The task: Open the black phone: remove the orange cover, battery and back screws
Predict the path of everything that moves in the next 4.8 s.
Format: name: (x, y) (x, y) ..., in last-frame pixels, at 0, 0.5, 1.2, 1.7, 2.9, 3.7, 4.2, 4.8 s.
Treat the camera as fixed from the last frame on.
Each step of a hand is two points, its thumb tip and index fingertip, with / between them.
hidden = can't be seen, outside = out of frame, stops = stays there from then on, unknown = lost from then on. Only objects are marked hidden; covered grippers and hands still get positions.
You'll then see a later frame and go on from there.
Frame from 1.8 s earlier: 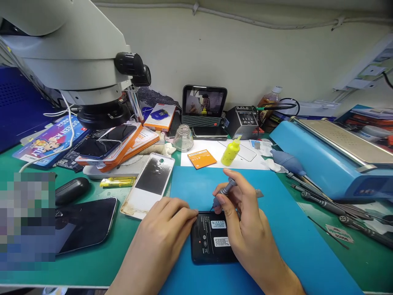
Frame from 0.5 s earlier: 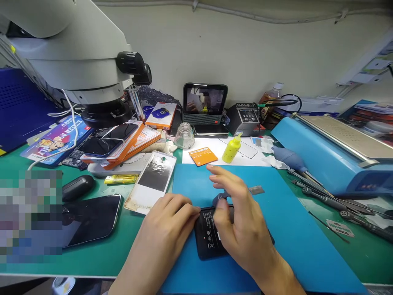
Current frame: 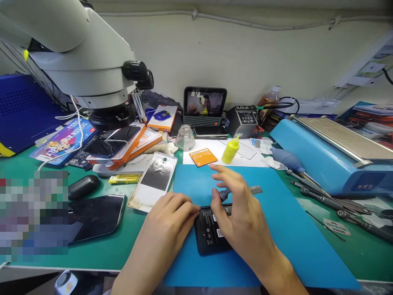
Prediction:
gray precision screwdriver: (223, 195) (226, 194) (229, 194) (230, 196) (241, 190) (234, 192) stops
left hand: (193, 212)/(199, 214) (192, 210)/(198, 212) (194, 209)/(198, 211) (202, 201)/(209, 205) (203, 201)/(207, 209) (201, 201)/(205, 210) (201, 200)/(204, 209) (202, 202)/(207, 206)
right hand: (216, 192)/(210, 176) (218, 193)/(218, 176) (226, 193)/(221, 171) (232, 194)/(222, 173) (232, 190)/(239, 169) (228, 191)/(224, 172) (235, 189)/(229, 171) (232, 192)/(232, 174)

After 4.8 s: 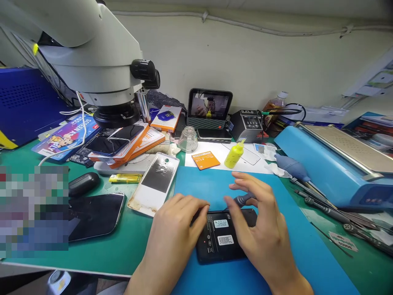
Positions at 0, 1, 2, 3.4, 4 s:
gray precision screwdriver: (241, 200) (246, 199) (287, 199) (256, 199) (260, 198)
left hand: (204, 207)/(208, 211) (205, 207)/(209, 210) (206, 209)/(209, 216) (210, 215)/(212, 222) (211, 215)/(213, 223)
right hand: (235, 199)/(237, 180) (240, 199)/(240, 176) (272, 191)/(297, 171) (247, 199)/(247, 184) (255, 201)/(253, 179)

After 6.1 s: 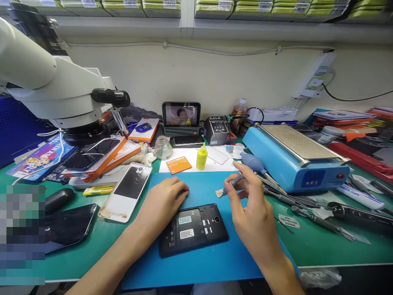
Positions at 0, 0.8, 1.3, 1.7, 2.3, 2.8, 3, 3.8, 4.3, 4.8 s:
gray precision screwdriver: (233, 183) (228, 188) (235, 189) (230, 188) (227, 190) (225, 189) (220, 187) (217, 191) (220, 192) (230, 189)
tiny black screw: (199, 201) (190, 195) (184, 192) stops
left hand: (185, 192)/(187, 195) (183, 191)/(185, 193) (182, 191)/(184, 192) (189, 191)/(190, 191) (197, 204)/(199, 207) (193, 211)/(199, 215) (193, 211)/(198, 216) (194, 210)/(197, 216) (195, 208)/(198, 213) (199, 204)/(201, 205)
right hand: (226, 185)/(232, 165) (222, 190)/(226, 171) (230, 190)/(236, 171) (224, 191)/(229, 173) (222, 193)/(225, 174) (221, 194)/(224, 173) (216, 190)/(215, 173) (221, 194)/(214, 173) (223, 197)/(219, 174) (226, 191)/(233, 171)

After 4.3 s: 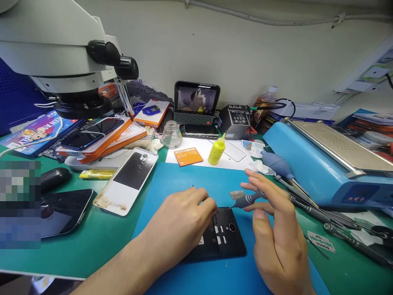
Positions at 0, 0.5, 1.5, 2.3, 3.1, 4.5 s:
gray precision screwdriver: (248, 199) (261, 197) (288, 203) (279, 232) (267, 248) (291, 248)
left hand: (207, 210)/(209, 216) (213, 207)/(214, 207) (187, 183)/(189, 185) (209, 213)/(211, 218) (195, 227)/(203, 232) (229, 238)/(229, 245)
right hand: (249, 205)/(251, 177) (253, 198)/(268, 175) (281, 200)/(301, 179) (269, 234)/(288, 205) (258, 244)/(268, 231) (277, 243)/(292, 225)

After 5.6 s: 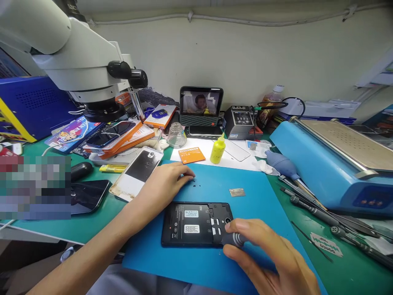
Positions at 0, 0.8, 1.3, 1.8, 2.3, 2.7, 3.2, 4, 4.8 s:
gray precision screwdriver: (235, 239) (231, 242) (228, 244) (231, 245) (233, 244) (244, 238) (256, 204) (230, 202) (229, 208)
left hand: (190, 177)/(193, 178) (180, 186)/(184, 188) (179, 187)/(184, 189) (176, 187)/(181, 188) (211, 238)/(211, 239) (213, 236)/(210, 241) (185, 184)/(186, 187) (187, 177)/(189, 179) (191, 195)/(196, 197)

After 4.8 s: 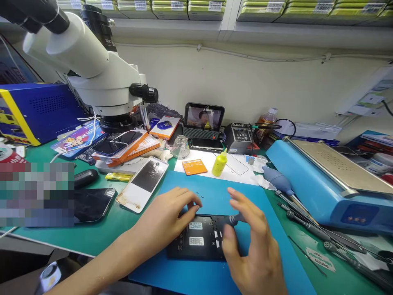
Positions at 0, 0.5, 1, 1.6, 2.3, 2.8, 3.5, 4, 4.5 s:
gray precision screwdriver: (233, 220) (228, 220) (230, 222) (235, 219) (239, 219) (247, 223) (221, 243) (212, 250) (211, 254)
left hand: (195, 207)/(200, 209) (198, 206)/(202, 209) (208, 220)/(210, 222) (207, 222)/(209, 223) (211, 228)/(210, 226) (188, 192)/(193, 193) (183, 213)/(188, 217) stops
right hand: (231, 223)/(227, 203) (235, 225)/(226, 199) (236, 228)/(230, 200) (235, 225)/(234, 198) (237, 220)/(246, 196) (241, 224)/(258, 197) (220, 251)/(220, 224) (217, 252)/(205, 243) (214, 257)/(206, 241)

